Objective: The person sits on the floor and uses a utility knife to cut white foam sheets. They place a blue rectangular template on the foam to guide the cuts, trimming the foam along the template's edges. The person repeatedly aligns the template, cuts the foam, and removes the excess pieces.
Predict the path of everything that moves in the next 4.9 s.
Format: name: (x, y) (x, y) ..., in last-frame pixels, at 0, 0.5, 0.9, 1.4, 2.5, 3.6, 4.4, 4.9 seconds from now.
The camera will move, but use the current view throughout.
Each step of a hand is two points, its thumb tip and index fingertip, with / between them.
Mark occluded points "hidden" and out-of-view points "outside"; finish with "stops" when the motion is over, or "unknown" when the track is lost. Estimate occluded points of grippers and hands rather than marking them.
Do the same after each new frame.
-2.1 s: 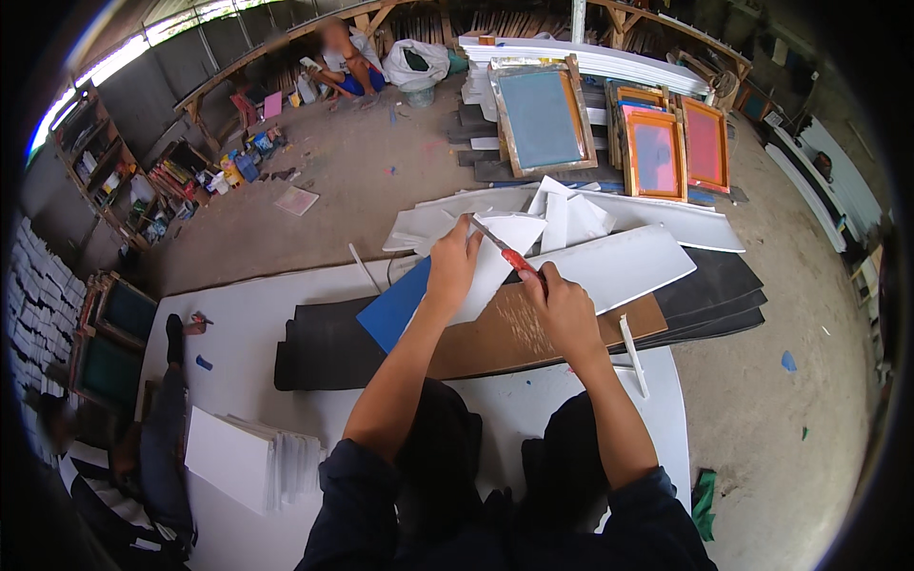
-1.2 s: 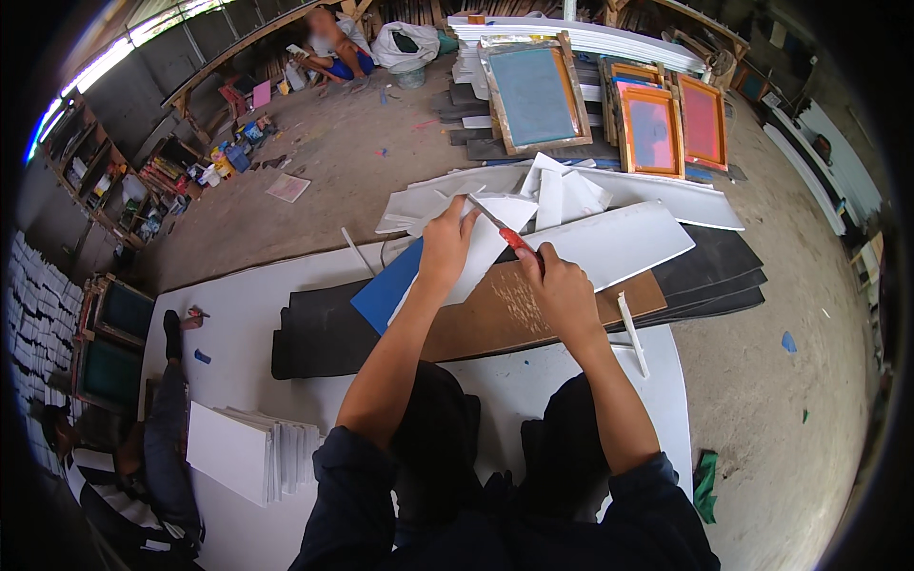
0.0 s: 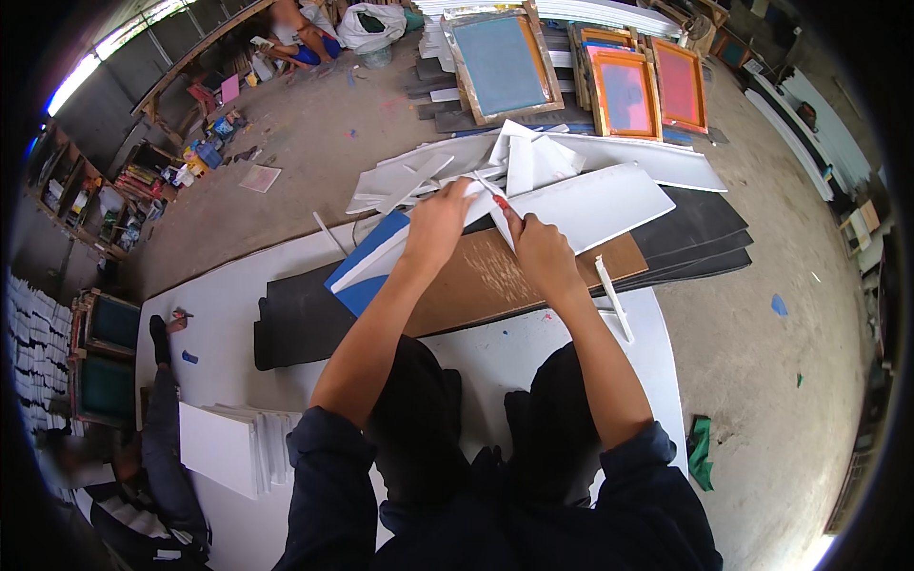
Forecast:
red utility knife: (501, 203) (511, 210) (505, 208) (507, 203) (561, 170) (559, 179) (583, 174) (507, 196)
white foam sheet: (421, 236) (467, 275) (452, 247) (426, 243) (474, 250) (474, 253) (483, 245) (451, 233)
left hand: (472, 195)/(464, 184) (489, 209)/(491, 173) (472, 195)/(460, 180) (479, 202)/(471, 187) (465, 205)/(457, 191) (471, 213)/(462, 197) (473, 213)/(460, 194) (447, 205)/(428, 189)
right hand: (506, 214)/(529, 239) (514, 224)/(540, 245) (511, 222)/(535, 246) (510, 211)/(531, 237) (524, 195)/(552, 202) (527, 209)/(544, 204) (553, 192)/(563, 206) (513, 212)/(537, 223)

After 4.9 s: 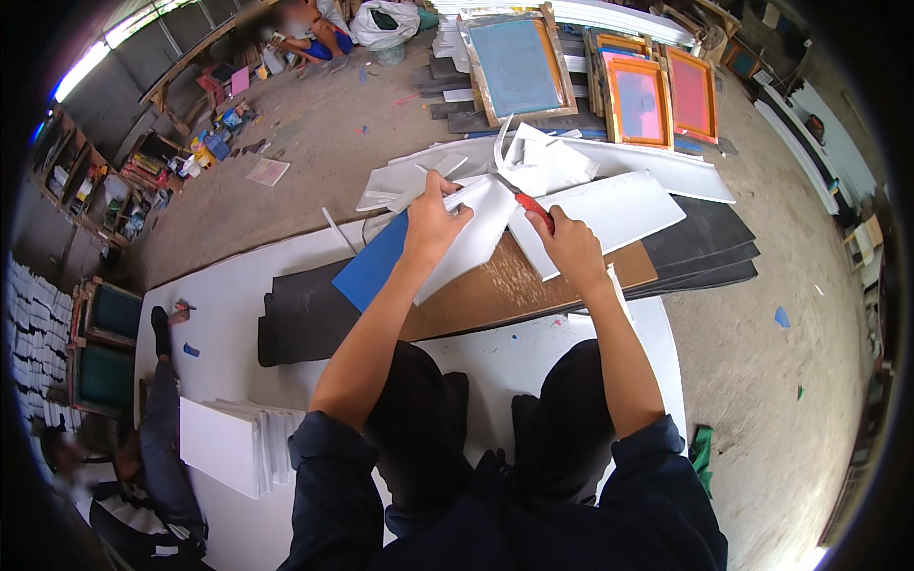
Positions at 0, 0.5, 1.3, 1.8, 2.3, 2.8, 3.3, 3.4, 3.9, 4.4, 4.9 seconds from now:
white foam sheet: (468, 236) (466, 257) (479, 212) (483, 207) (449, 235) (492, 212) (507, 214) (505, 215) (498, 217) (486, 219) (494, 227)
left hand: (465, 207)/(447, 190) (471, 222)/(463, 201) (467, 215)/(468, 196) (472, 212)/(468, 194) (476, 215)/(478, 199) (477, 217)/(477, 198) (492, 228)/(491, 211) (491, 226)/(488, 208) (485, 229)/(483, 215) (468, 220)/(469, 205) (474, 225)/(474, 211)

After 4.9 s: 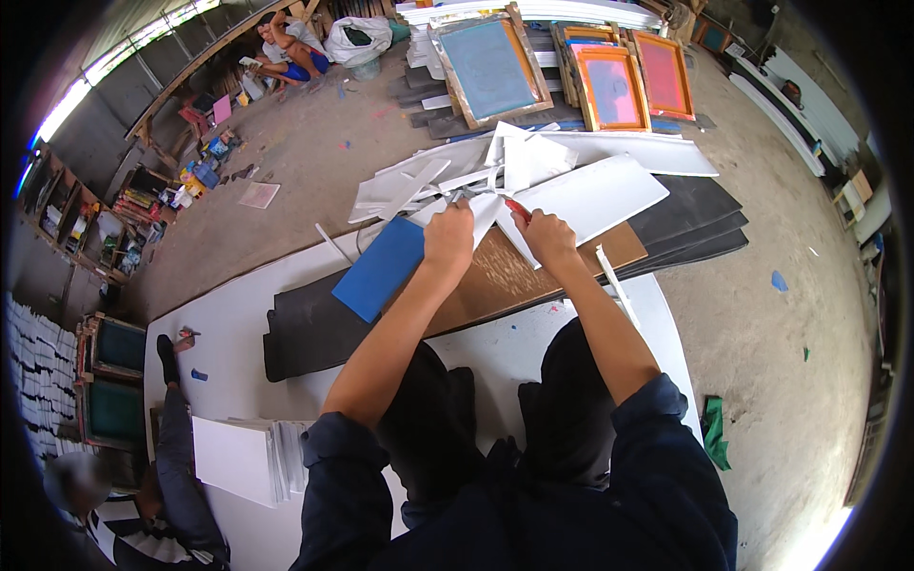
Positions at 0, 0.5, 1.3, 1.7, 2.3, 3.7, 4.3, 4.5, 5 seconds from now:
red utility knife: (513, 204) (549, 221) (571, 176) (571, 214) (502, 245) (545, 235) stops
white foam sheet: (480, 218) (503, 222) (467, 212) (498, 230) (466, 280) (481, 269) stops
blue rectangular template: (380, 268) (380, 268) (380, 268) (380, 268) (365, 271) (443, 266) stops
left hand: (460, 217)/(460, 205) (483, 230)/(481, 215) (395, 185)/(385, 181) (428, 254)/(419, 233) (338, 298)/(326, 306) (438, 295)/(423, 283) (442, 297)/(424, 277) stops
right hand: (513, 213)/(537, 225) (547, 218)/(563, 233) (538, 196)/(556, 202) (544, 227)/(556, 234) (506, 263)/(514, 258) (482, 254)/(490, 232) (479, 261)/(480, 234) (478, 260)/(480, 237) (478, 261)/(476, 245)

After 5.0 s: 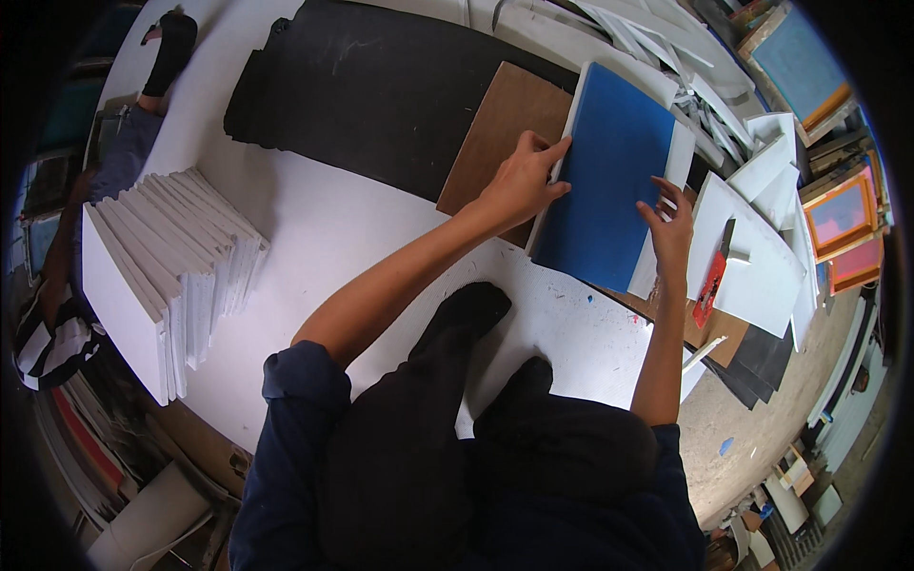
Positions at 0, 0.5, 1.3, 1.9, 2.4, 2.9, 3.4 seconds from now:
left hand: (565, 189)/(569, 139) (562, 191)/(570, 139) (562, 189)/(569, 139) (557, 186)/(562, 141) (560, 187)/(565, 142) (560, 190)/(559, 143) (594, 270)/(630, 221)
right hand: (639, 203)/(655, 180) (643, 204)/(654, 182) (646, 203)/(659, 183) (644, 202)/(657, 183) (647, 202)/(665, 187) (638, 201)/(661, 189) (688, 282)/(716, 275)

